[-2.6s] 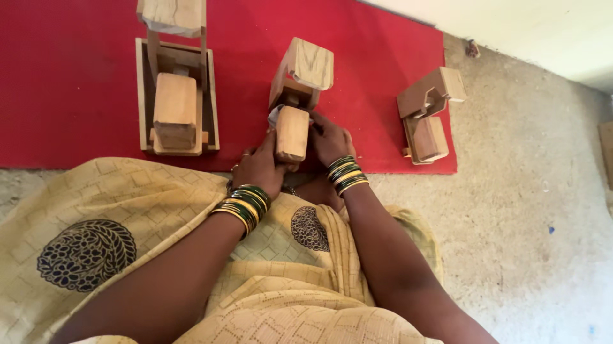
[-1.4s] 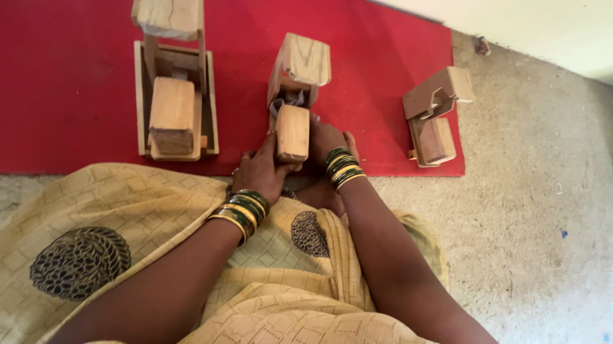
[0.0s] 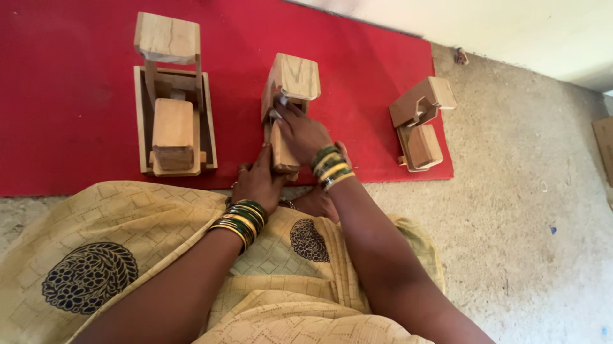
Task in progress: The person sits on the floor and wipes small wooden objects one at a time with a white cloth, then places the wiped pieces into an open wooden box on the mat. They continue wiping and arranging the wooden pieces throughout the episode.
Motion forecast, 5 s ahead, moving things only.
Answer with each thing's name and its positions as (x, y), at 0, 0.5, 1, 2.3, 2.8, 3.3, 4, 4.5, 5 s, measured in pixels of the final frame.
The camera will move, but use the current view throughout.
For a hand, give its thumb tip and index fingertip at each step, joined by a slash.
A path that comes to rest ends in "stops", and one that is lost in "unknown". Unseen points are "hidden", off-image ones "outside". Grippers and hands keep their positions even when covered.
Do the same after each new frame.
white cloth: (280, 105) (286, 109) (287, 131) (252, 126) (264, 105) (275, 126) (259, 144) (303, 120) (313, 154)
left hand: (287, 175)/(265, 142) (288, 176)/(266, 141) (289, 176)/(267, 141) (293, 176)/(279, 154) (290, 173)/(269, 139) (296, 174)/(271, 145) (288, 171)/(240, 131) (297, 166)/(265, 141) (299, 165)/(269, 139)
right hand: (280, 121)/(279, 105) (304, 116)/(306, 109) (296, 141)/(298, 135) (263, 134)/(262, 124) (275, 119)/(278, 103) (291, 126)/(281, 116) (268, 162)/(270, 163) (289, 159)/(289, 147) (331, 167)/(325, 156)

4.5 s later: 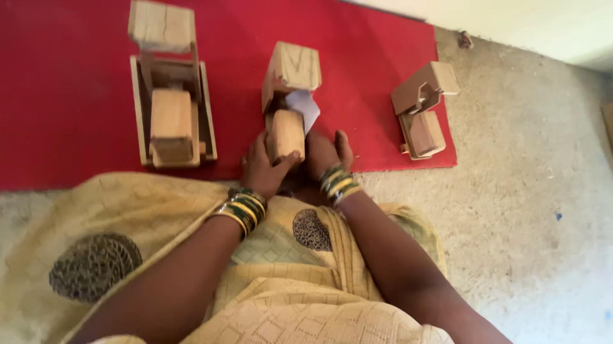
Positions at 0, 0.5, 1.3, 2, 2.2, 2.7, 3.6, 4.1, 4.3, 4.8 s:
medium wooden toy vehicle: (288, 103) (289, 106) (298, 120) (288, 111) (297, 115) (294, 106) (297, 111) (334, 147) (337, 151) (330, 152)
white cloth: (304, 109) (314, 142) (320, 101) (312, 138) (327, 125) (314, 152) (347, 138) (378, 102) (377, 115) (371, 149)
left hand: (298, 155)/(265, 131) (300, 154)/(269, 128) (285, 162)/(287, 155) (284, 155)/(290, 156) (286, 159)/(293, 155) (283, 147)/(293, 146) (291, 171)/(288, 135) (297, 190)/(286, 117) (296, 193)/(296, 123) (291, 191)/(291, 127)
right hand: (290, 149)/(290, 137) (332, 156)/(326, 144) (322, 139)/(316, 127) (308, 151)/(308, 143) (315, 137)/(314, 128) (302, 185)/(301, 168) (351, 147)/(349, 131) (390, 122)/(394, 108) (380, 136)/(383, 124) (374, 166)/(368, 161)

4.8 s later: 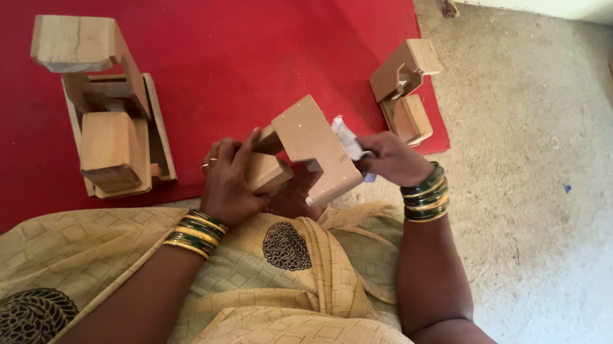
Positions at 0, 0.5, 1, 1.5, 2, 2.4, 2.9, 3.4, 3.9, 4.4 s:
medium wooden toy vehicle: (298, 156) (272, 119) (206, 105) (189, 103) stops
small wooden toy vehicle: (405, 92) (405, 92) (405, 92) (405, 92) (405, 92) (404, 92) (391, 63) (261, 111) (252, 110) (260, 109)
white cloth: (350, 143) (374, 110) (366, 126) (363, 128) (365, 123) (414, 112) (404, 96) (361, 125) (320, 152) (261, 133)
left hand: (268, 198)/(257, 131) (270, 178)/(233, 119) (236, 144)/(192, 127) (222, 139)/(183, 116) (248, 168)/(238, 137) (246, 169)/(240, 141) (228, 174)/(219, 129) (241, 166)/(237, 126) (284, 174)/(251, 119) (267, 179)/(248, 137)
right hand: (354, 162)/(348, 157) (394, 106)/(391, 93) (385, 113)/(383, 107) (378, 101)/(372, 102) (384, 101)/(388, 97) (394, 129)/(425, 96) (380, 107)/(405, 72) (262, 148)/(251, 110) (319, 149)/(314, 137) (267, 145)/(264, 122)

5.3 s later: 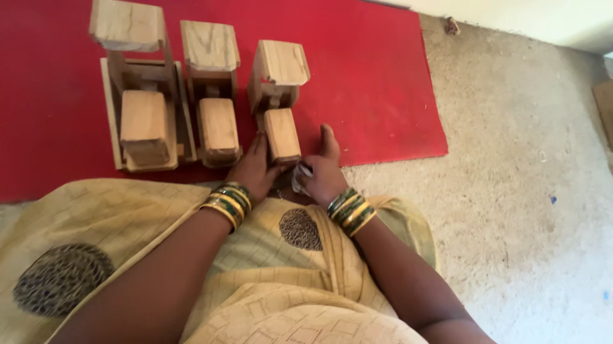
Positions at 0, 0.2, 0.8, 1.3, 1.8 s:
white cloth: (300, 178) (279, 172) (301, 127) (256, 166) hidden
left hand: (283, 166)/(260, 127) (276, 172)/(258, 137) (277, 231)/(264, 235) (236, 141)/(254, 140) (259, 157)/(257, 147)
right hand: (302, 169)/(303, 164) (289, 181)/(281, 174) (312, 133)/(309, 120) (262, 181)/(259, 172) (250, 128)/(255, 108)

